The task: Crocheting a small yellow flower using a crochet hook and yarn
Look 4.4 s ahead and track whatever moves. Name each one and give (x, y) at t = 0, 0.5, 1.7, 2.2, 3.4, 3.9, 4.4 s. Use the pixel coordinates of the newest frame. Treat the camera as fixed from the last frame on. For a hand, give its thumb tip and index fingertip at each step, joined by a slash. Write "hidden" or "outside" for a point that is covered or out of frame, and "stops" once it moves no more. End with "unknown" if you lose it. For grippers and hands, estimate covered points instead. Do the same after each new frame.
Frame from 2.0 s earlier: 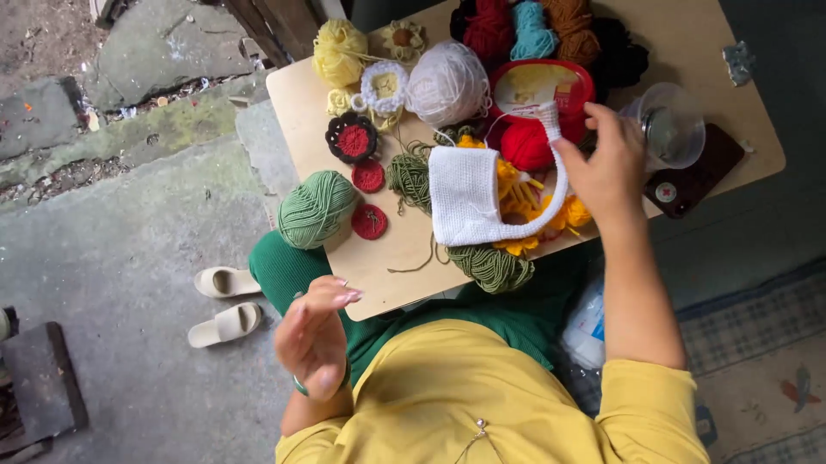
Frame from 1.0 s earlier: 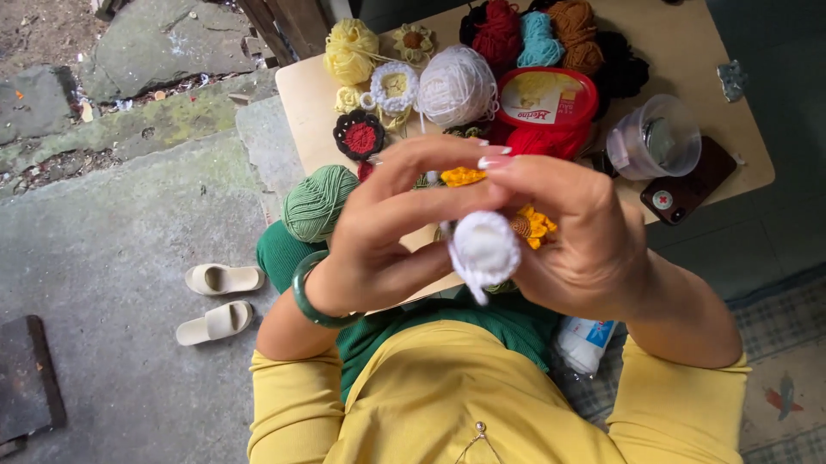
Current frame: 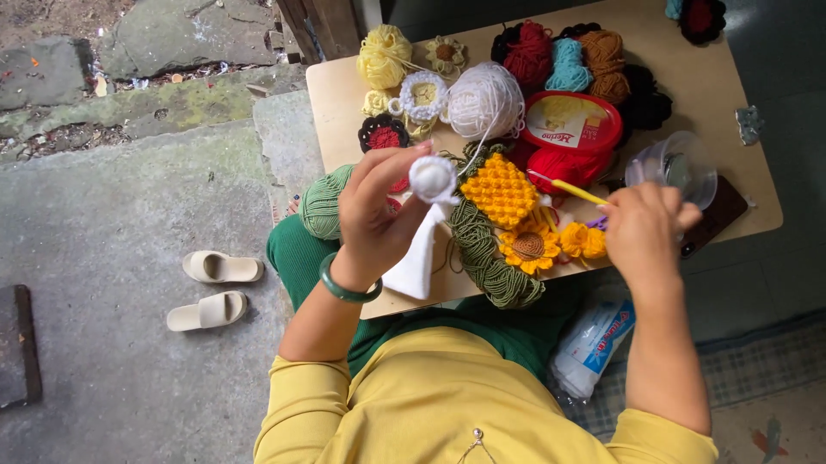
white crocheted pouch with strap: (416, 251) (420, 241) (415, 234) (415, 233) (417, 233) (415, 232) (414, 227)
yellow-handled crochet hook: (577, 192) (605, 223) (560, 223) (555, 217) (572, 214) (574, 206) (563, 214)
left hand: (434, 183)/(424, 155) (520, 191)/(518, 157) (516, 178)/(523, 146) (531, 183)/(540, 164) (540, 198)/(553, 171) (530, 198)/(524, 192) (530, 202)/(550, 182)
right hand: (611, 207)/(610, 209) (626, 243)/(637, 244) (561, 219)/(559, 188) (555, 217)/(554, 173) (569, 217)/(569, 181) (551, 202)/(557, 170) (558, 217)/(553, 191)

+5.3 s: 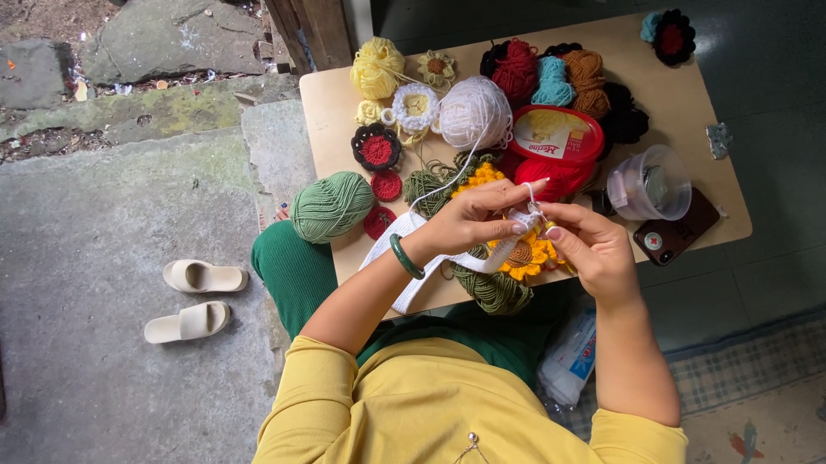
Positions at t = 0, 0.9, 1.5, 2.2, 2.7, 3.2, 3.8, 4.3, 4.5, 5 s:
white crocheted pouch with strap: (403, 240) (401, 241) (402, 241) (403, 242) (405, 250) (398, 247) (399, 250) stops
yellow-handled crochet hook: (550, 228) (553, 237) (553, 242) (551, 247) (552, 243) (545, 237) (564, 251) (564, 249) (568, 253) (558, 255)
left hand: (520, 227)/(534, 179) (526, 234)/(546, 188) (528, 242)/(547, 203) (523, 246)/(555, 213) (541, 242)/(549, 214) (529, 237)/(542, 204) (540, 246)/(550, 222) (538, 260)/(551, 206) (540, 250)/(554, 198) (548, 250)/(559, 215)
right hand: (547, 229)/(541, 204) (555, 238)/(545, 216) (562, 250)/(544, 230) (584, 271)/(545, 243) (557, 249)/(546, 226) (562, 251)/(543, 229) (571, 261)/(552, 231) (573, 259)/(558, 235) (576, 263)/(561, 240) (562, 257)/(559, 239)

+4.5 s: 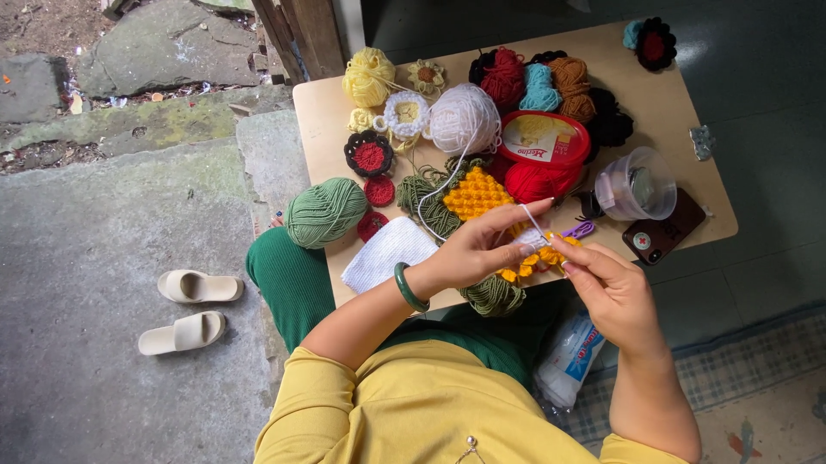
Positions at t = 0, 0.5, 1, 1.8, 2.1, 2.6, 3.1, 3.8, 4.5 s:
yellow-handled crochet hook: (558, 254) (549, 257) (543, 254) (549, 272) (550, 270) (553, 274) (551, 264) (545, 268) (543, 254)
left hand: (531, 251)/(543, 200) (538, 251)/(548, 217) (517, 249)/(531, 211) (518, 257)/(540, 232) (519, 260)/(540, 233) (516, 259)/(532, 241) (525, 259)/(543, 236) (523, 261)/(544, 233) (523, 252)/(538, 220)
right hand: (566, 264)/(551, 241) (553, 258)/(550, 241) (547, 261)/(549, 250) (557, 278)/(550, 270) (556, 276)/(548, 268) (562, 282)/(555, 275) (555, 269)/(541, 248) (576, 287)/(544, 267) (550, 270)/(539, 247)

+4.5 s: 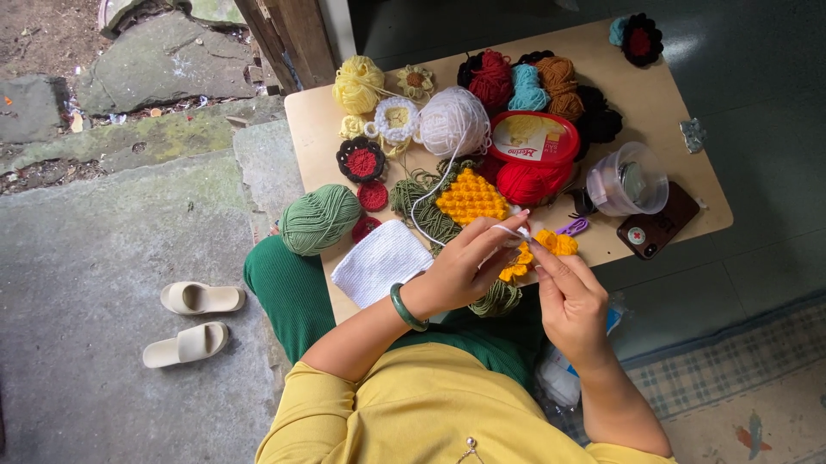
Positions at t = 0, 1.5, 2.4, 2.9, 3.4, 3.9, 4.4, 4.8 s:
yellow-handled crochet hook: (536, 253) (544, 256) (542, 276) (544, 276) (554, 278) (554, 267) (543, 268) (545, 266)
left hand: (515, 251)/(527, 219) (526, 255)/(538, 222) (503, 266)/(523, 254) (505, 265)/(525, 251) (510, 269)/(528, 252) (519, 257)/(526, 241) (515, 254)/(513, 246) (518, 253)/(515, 249)
right hand: (544, 268)/(531, 246) (548, 262)/(540, 241) (548, 282)/(541, 276) (551, 280)/(541, 273) (562, 284)/(552, 272) (559, 276)/(550, 248) (548, 278)/(539, 244) (545, 275)/(537, 241)

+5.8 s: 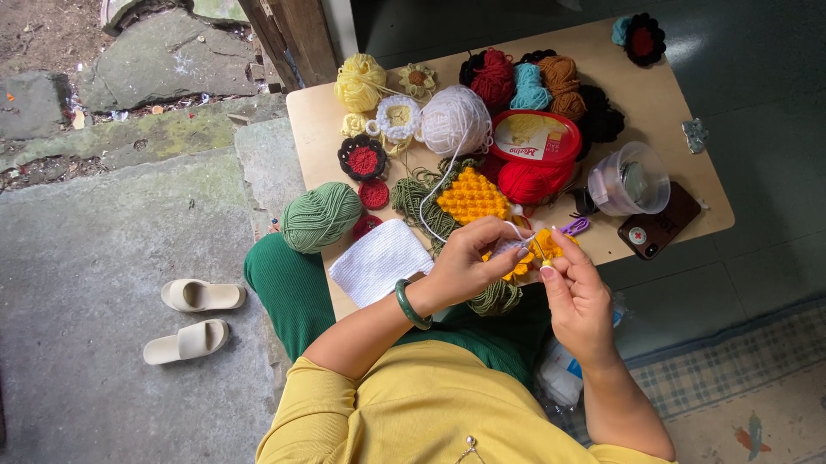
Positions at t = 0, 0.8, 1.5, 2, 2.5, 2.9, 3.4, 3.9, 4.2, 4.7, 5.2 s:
left hand: (523, 251)/(525, 238) (519, 245)/(519, 236) (516, 244)/(517, 236) (517, 245)/(519, 240) (529, 257)/(534, 231) (520, 261)/(532, 225) (520, 264)/(536, 228) (521, 261)/(537, 228) (524, 257)/(534, 223) (520, 259)/(526, 213) (520, 254)/(535, 232)
right hand: (550, 272)/(555, 235) (551, 266)/(556, 242) (555, 269)/(552, 251) (547, 274)/(541, 255) (549, 263)/(546, 230) (546, 271)/(541, 246) (565, 281)/(535, 263) (555, 277)/(532, 258) (544, 274)/(532, 251) (541, 265)/(533, 243) (561, 281)/(542, 257)

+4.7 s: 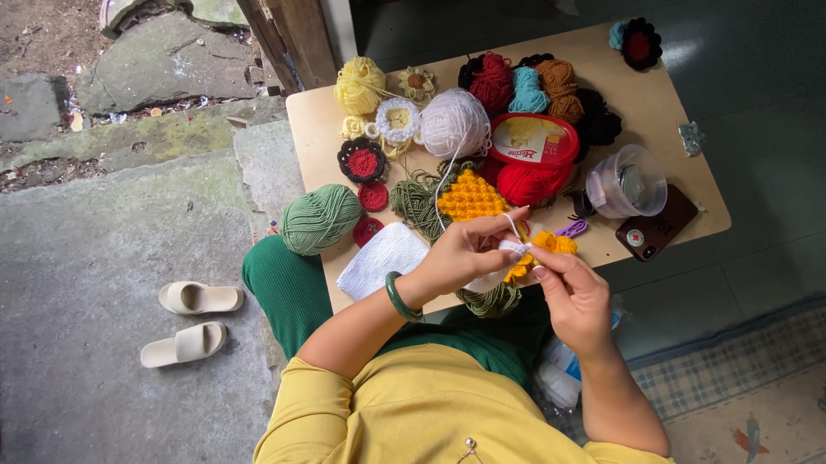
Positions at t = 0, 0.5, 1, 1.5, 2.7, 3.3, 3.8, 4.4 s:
yellow-handled crochet hook: (537, 262) (549, 268) (553, 267) (542, 257) (548, 278) (549, 273) (539, 264) (541, 255)
left hand: (520, 262)/(525, 216) (519, 256)/(535, 235) (541, 266)/(556, 228) (522, 259)/(531, 226) (510, 273)/(531, 249) (533, 273)/(545, 243) (522, 263)/(535, 240) (525, 258)/(541, 238)
right hand: (541, 267)/(533, 246) (561, 283)/(541, 260) (562, 275)/(546, 252) (545, 263)/(546, 245) (557, 286)/(547, 279) (553, 278)/(539, 256) (562, 282)/(537, 260) (556, 277)/(536, 255)

